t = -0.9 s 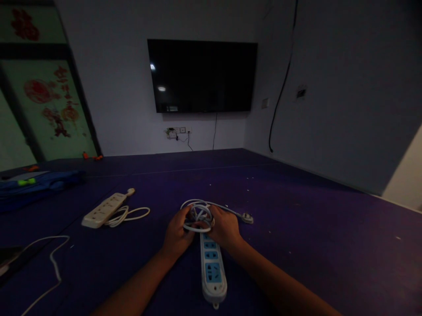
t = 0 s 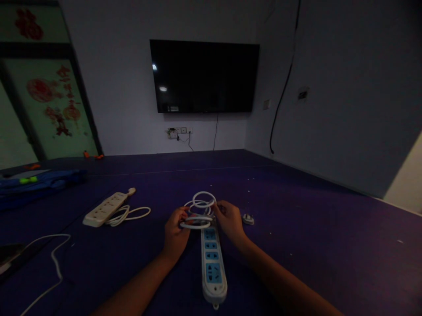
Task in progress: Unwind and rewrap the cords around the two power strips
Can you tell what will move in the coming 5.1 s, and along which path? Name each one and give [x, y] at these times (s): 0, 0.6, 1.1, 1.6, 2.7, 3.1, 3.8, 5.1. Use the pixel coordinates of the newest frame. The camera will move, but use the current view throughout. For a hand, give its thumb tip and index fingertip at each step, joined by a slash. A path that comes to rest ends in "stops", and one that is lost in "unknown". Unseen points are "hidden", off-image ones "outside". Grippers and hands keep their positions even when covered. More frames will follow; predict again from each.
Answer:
left hand: [191, 219]/[188, 219] [180, 208]/[182, 212] [178, 209]/[182, 214] [179, 209]/[187, 211] [199, 221]/[185, 198] [206, 227]/[202, 206] [214, 238]/[211, 220] [214, 239]/[212, 223]
right hand: [212, 203]/[212, 210] [214, 204]/[217, 199] [209, 213]/[204, 200] [209, 214]/[202, 207] [234, 189]/[232, 198] [261, 192]/[263, 192] [275, 192]/[280, 190] [224, 199]/[222, 201]

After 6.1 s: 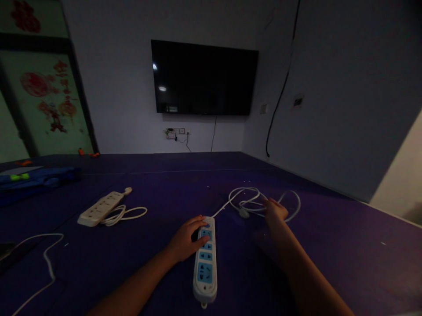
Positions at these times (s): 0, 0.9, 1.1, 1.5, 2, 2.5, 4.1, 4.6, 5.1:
left hand: [209, 239]/[210, 226] [209, 239]/[209, 226] [209, 239]/[209, 227] [209, 239]/[209, 226] [209, 239]/[209, 226] [209, 239]/[209, 226] [229, 232]/[215, 208] [214, 220]/[207, 209] [219, 241]/[219, 230]

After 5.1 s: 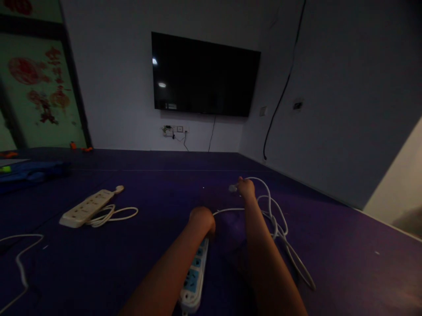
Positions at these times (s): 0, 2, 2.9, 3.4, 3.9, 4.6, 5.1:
white power strip with blue sockets and cord: [197, 261] [152, 168] [182, 176] [188, 182] [214, 206] [194, 182] [113, 168]
left hand: [212, 245]/[212, 234] [151, 138]/[131, 128] [174, 139]/[185, 144] [187, 140]/[197, 149] unknown

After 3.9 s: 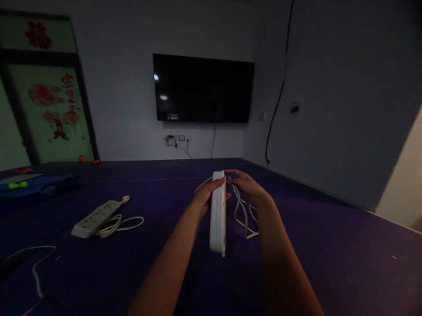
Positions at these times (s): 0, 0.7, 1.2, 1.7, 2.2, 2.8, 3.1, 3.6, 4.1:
white power strip with blue sockets and cord: [218, 212] [197, 190] [120, 179] [159, 180] [198, 193] [164, 185] [167, 181] [184, 173] [173, 172]
right hand: [227, 181]/[222, 173] [241, 163]/[248, 162] [281, 184]/[287, 181] unknown

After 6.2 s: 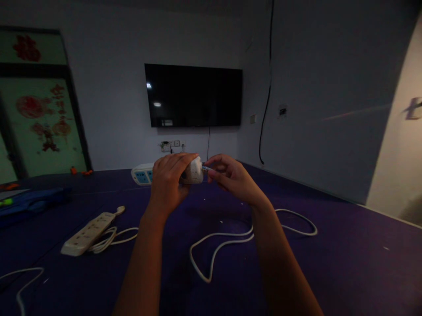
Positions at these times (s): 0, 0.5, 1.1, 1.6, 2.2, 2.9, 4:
white power strip with blue sockets and cord: [165, 172] [173, 182] [180, 176] [176, 174] [171, 173] [175, 181] [189, 179]
left hand: [190, 177]/[198, 157] [202, 182]/[198, 157] [191, 186]/[183, 169] [190, 180]/[177, 178] [184, 176]/[170, 176] [171, 184]/[176, 175] [202, 195]/[195, 177]
right hand: [207, 173]/[205, 167] [198, 181]/[196, 173] [215, 159]/[210, 161] [213, 170]/[207, 173] [200, 186]/[199, 190] [201, 188]/[200, 190] [215, 170]/[210, 176]

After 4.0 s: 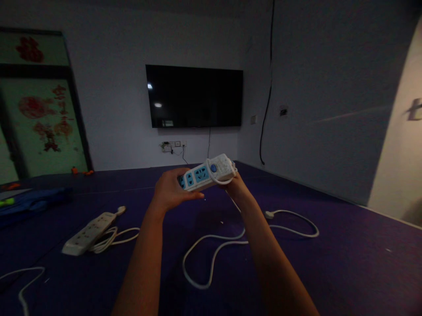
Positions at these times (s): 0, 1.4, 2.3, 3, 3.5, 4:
white power strip with blue sockets and cord: [190, 180] [183, 191] [200, 214] [199, 189] [187, 174] [164, 171]
left hand: [203, 195]/[196, 177] [176, 203]/[185, 189] [191, 231]/[196, 218] [206, 209]/[202, 190] [205, 187]/[195, 171] [176, 174]/[163, 168]
right hand: [216, 170]/[211, 177] [203, 188]/[207, 183] [222, 210]/[219, 201] [219, 174]/[217, 177] [208, 171]/[210, 177] [194, 184]/[189, 185]

